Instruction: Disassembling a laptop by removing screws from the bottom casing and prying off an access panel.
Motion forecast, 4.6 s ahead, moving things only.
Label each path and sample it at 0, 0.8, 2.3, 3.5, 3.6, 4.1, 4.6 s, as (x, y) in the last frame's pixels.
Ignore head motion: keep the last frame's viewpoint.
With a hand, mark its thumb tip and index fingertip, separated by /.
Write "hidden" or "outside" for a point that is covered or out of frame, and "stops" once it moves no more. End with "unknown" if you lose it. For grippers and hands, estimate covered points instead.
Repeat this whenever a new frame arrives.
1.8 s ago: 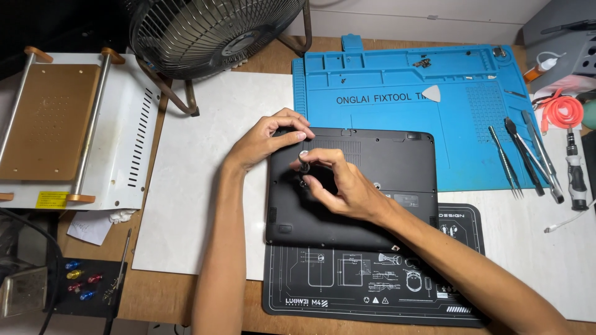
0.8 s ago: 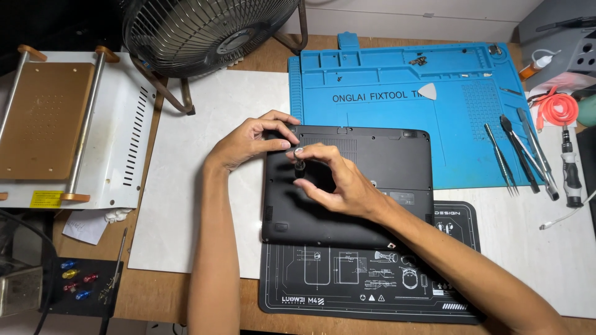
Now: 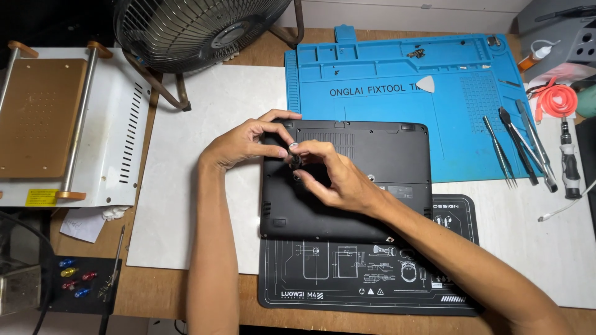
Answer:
black and silver precision screwdriver: (294, 158) (327, 125) (395, 117) (412, 115) (412, 113) (427, 111) (473, 108)
black laptop access panel: (361, 155) (361, 155) (361, 155) (375, 154) stops
left hand: (289, 161)/(296, 149) (295, 148)/(297, 142) (380, 137)/(376, 135) (361, 138)/(347, 137) (358, 135)/(344, 138) (361, 130)/(347, 134) (366, 130)/(346, 134)
right hand: (300, 173)/(295, 148) (319, 135)/(328, 118) (390, 125)/(403, 136) (387, 133)/(406, 136) (387, 135)/(407, 137) (404, 133)/(416, 139) (465, 120)/(484, 103)

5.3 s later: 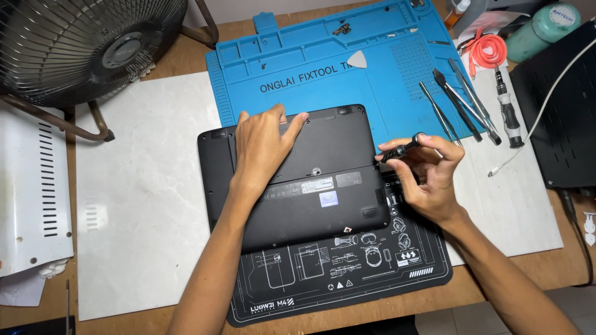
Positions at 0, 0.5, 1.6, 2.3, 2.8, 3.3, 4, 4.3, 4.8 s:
black and silver precision screwdriver: (399, 150) (397, 155) (396, 149) (395, 148) (397, 147) (399, 145) (428, 140) (435, 130) (414, 129)
black laptop access panel: (307, 149) (308, 148) (308, 149) (308, 149) (308, 147) (307, 145) (308, 140) (275, 122) (289, 190)
left hand: (306, 116)/(283, 134) (306, 116)/(283, 135) (306, 118)/(282, 138) (306, 117)/(281, 141) (307, 115)/(282, 139) (306, 114)/(281, 140) (299, 108)/(278, 137) (258, 89)/(230, 120) (290, 163)/(277, 166)
right hand: (389, 160)/(421, 137) (381, 163)/(413, 148) (386, 160)/(413, 138) (386, 159)/(412, 137) (390, 161)/(415, 140) (395, 158)/(416, 134) (410, 151)/(471, 125) (426, 141)/(469, 104) (413, 138)/(418, 119)

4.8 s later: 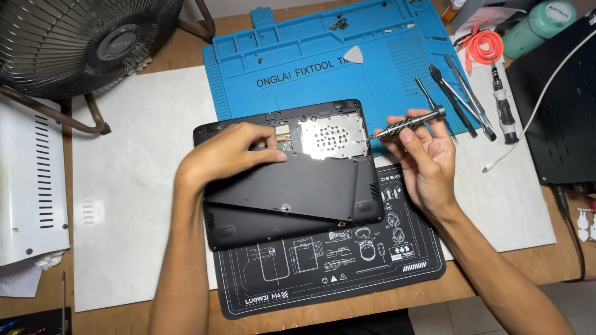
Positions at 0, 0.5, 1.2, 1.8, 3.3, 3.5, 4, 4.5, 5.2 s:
black and silver precision screwdriver: (408, 124) (382, 140) (378, 146) (429, 121) (315, 108) (313, 116) (345, 91) (410, 69) (381, 96)
black laptop access panel: (284, 183) (295, 181) stops
left hand: (284, 157)/(271, 159) (291, 164)/(284, 143) (338, 152)/(330, 148) (286, 119)/(282, 109) (286, 118)/(289, 113) (284, 118)/(289, 113) (301, 121)/(296, 110) (289, 116)/(300, 120) (280, 116)/(287, 109)
right hand: (407, 132)/(412, 114) (377, 146)/(385, 130) (371, 155)/(377, 136) (427, 123)/(437, 112) (319, 122)/(313, 108) (321, 123)/(313, 110) (336, 92)/(320, 81) (397, 78)/(402, 45) (361, 105)/(372, 89)

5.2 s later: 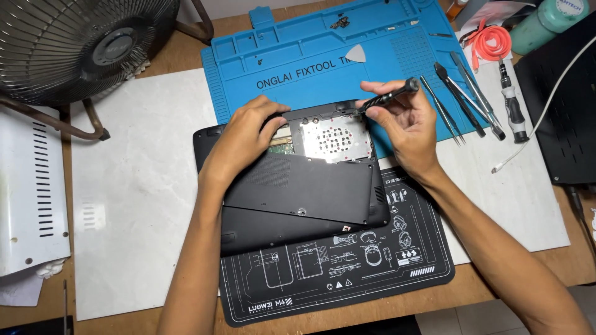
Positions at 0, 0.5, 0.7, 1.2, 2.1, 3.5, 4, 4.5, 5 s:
black and silver precision screwdriver: (386, 97) (444, 77) (440, 80) (386, 113) (371, 118) (360, 140) (332, 147) (323, 151) (324, 170)
black laptop access panel: (300, 186) (301, 186) (299, 186) (300, 147) (299, 150) (281, 164) stops
left hand: (282, 119)/(290, 111) (311, 235)/(307, 158) (299, 229)/(298, 160) (303, 183)/(299, 116) (276, 162)/(255, 130) (259, 160)/(246, 133) (282, 161)/(281, 129) (296, 161)/(294, 133) (301, 172)/(308, 141)
right hand: (366, 107)/(376, 90) (444, 71)/(444, 59) (417, 88)/(411, 84) (362, 128)/(357, 87) (364, 133)/(361, 114) (365, 137)/(356, 124) (339, 146)/(328, 130) (332, 152)/(322, 129) (337, 171)/(326, 142)

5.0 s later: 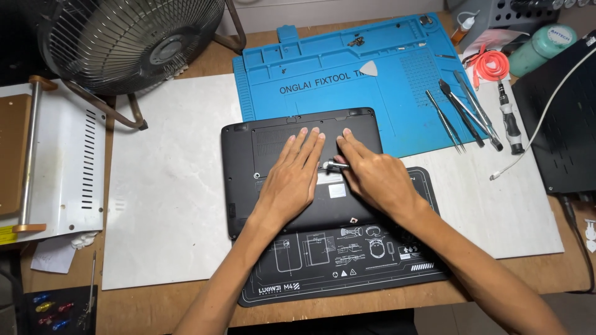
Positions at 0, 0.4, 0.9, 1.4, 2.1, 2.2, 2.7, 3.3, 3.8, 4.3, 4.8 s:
black and silver precision screwdriver: (336, 166) (410, 92) (397, 100) (392, 107) (394, 109) (394, 110) (397, 107) (402, 108) (397, 110) (402, 89) (393, 93)
left hand: (316, 165)/(323, 138) (376, 153)/(376, 122) (374, 128)/(370, 116) (359, 121)/(355, 123) (360, 122)/(361, 119) (361, 124)/(360, 120) (362, 121)/(362, 119) (360, 121)/(358, 119) (361, 123)/(360, 123) (365, 131)/(354, 104) (364, 134)/(356, 112)
right hand: (347, 167)/(339, 140) (410, 93)/(398, 78) (398, 105)/(402, 91) (389, 111)/(397, 99) (388, 114)/(396, 102) (388, 113)/(396, 101) (395, 110)/(403, 99) (398, 110)/(411, 98) (392, 114)/(400, 104) (400, 95)/(428, 69) (389, 99)/(407, 76)

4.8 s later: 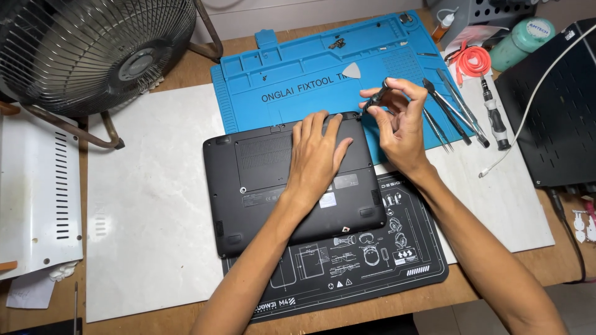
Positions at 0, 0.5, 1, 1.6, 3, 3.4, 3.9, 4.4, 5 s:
black and silver precision screwdriver: (375, 99) (371, 98) (371, 98) (370, 98) (399, 102) (384, 118) (392, 121) (396, 152) (398, 151)
left hand: (350, 140)/(340, 118) (350, 140)/(340, 118) (349, 140)/(340, 119) (348, 140)/(338, 119) (333, 120)/(334, 119) (337, 122)/(341, 123) (346, 124)/(355, 119) (356, 135)/(365, 130) (377, 171)/(377, 163)
right hand: (372, 104)/(389, 80) (365, 105)/(379, 82) (367, 103)/(379, 80) (360, 108)/(378, 81) (393, 106)/(439, 88) (379, 121)/(431, 106) (387, 121)/(439, 108) (390, 159)/(411, 141) (383, 161)/(412, 143)

